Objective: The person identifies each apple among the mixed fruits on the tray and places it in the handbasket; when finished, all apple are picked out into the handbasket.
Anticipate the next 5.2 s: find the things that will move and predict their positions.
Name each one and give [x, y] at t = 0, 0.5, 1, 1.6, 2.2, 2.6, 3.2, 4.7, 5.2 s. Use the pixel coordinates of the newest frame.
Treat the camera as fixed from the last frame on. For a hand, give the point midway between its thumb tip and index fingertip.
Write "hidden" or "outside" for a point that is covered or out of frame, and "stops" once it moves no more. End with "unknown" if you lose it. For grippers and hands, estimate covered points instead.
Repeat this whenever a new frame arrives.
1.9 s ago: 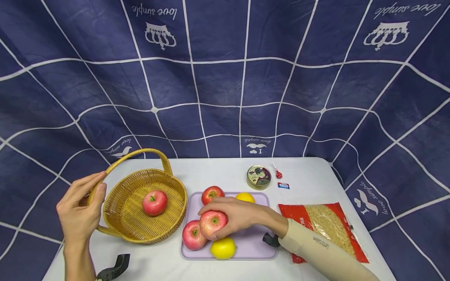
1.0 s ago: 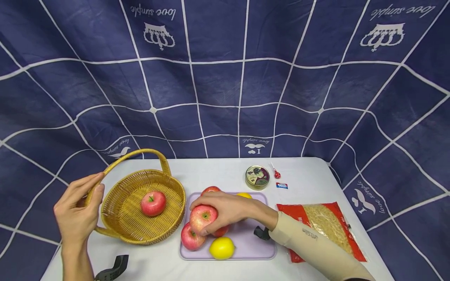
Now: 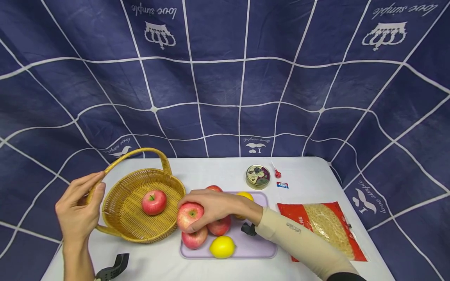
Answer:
pink-red apple with yellow streaks: [191, 216] [185, 213] [181, 212] [174, 210] [169, 206] [167, 205] [165, 208] [165, 213] [165, 213]
right hand: [178, 224] [172, 218] [168, 219] [162, 217] [158, 213] [156, 211] [153, 213] [156, 218] [155, 218]

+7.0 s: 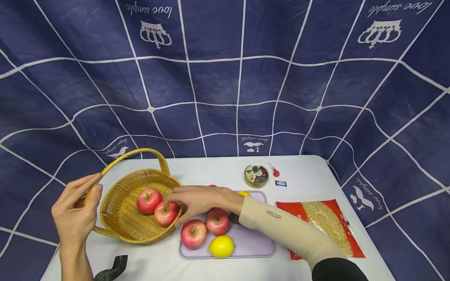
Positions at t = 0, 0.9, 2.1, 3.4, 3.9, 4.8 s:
right hand: [165, 220] [200, 221] [210, 229] [210, 231] [209, 230] [206, 227]

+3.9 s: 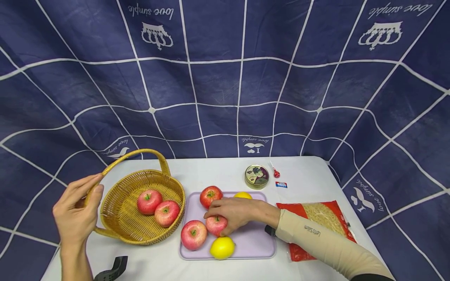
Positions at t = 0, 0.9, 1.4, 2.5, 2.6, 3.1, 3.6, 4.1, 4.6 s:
pink apple: [217, 224] [215, 221] [215, 220] [208, 213] [207, 213] [199, 211] [193, 210] [189, 207] [184, 206]
right hand: [210, 231] [207, 228] [205, 226] [198, 219] [197, 219] [189, 218] [182, 216] [179, 212] [173, 212]

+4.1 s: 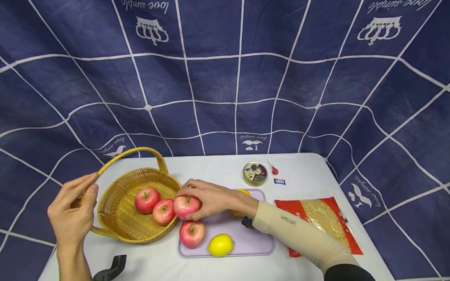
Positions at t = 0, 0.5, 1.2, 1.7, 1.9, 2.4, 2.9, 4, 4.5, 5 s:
pink apple: [187, 206] [182, 205] [178, 205] [175, 203] [174, 202] [171, 200] [170, 196] [168, 190] [167, 192] [167, 196]
right hand: [177, 211] [171, 211] [166, 210] [163, 207] [162, 207] [160, 204] [160, 200] [158, 193] [157, 195] [156, 200]

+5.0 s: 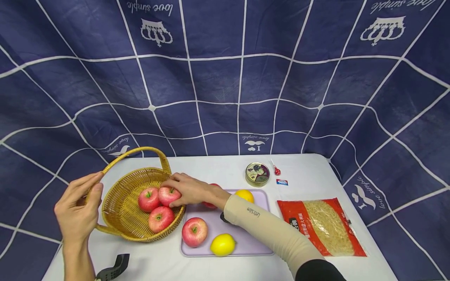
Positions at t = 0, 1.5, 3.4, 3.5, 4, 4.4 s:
pink apple: [169, 195] [164, 203] [162, 209] stops
right hand: [159, 199] [153, 207] [152, 213] [152, 213] [153, 210] [156, 208]

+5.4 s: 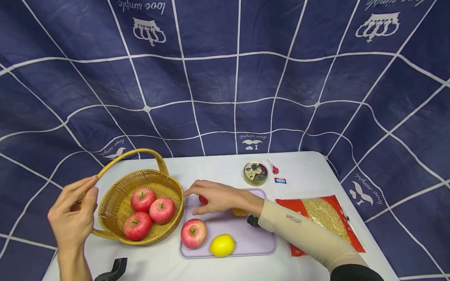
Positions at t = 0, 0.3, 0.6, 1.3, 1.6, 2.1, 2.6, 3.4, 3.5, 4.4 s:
right hand: [184, 208] [192, 200] [201, 196] [205, 199] [204, 199] [203, 199] stops

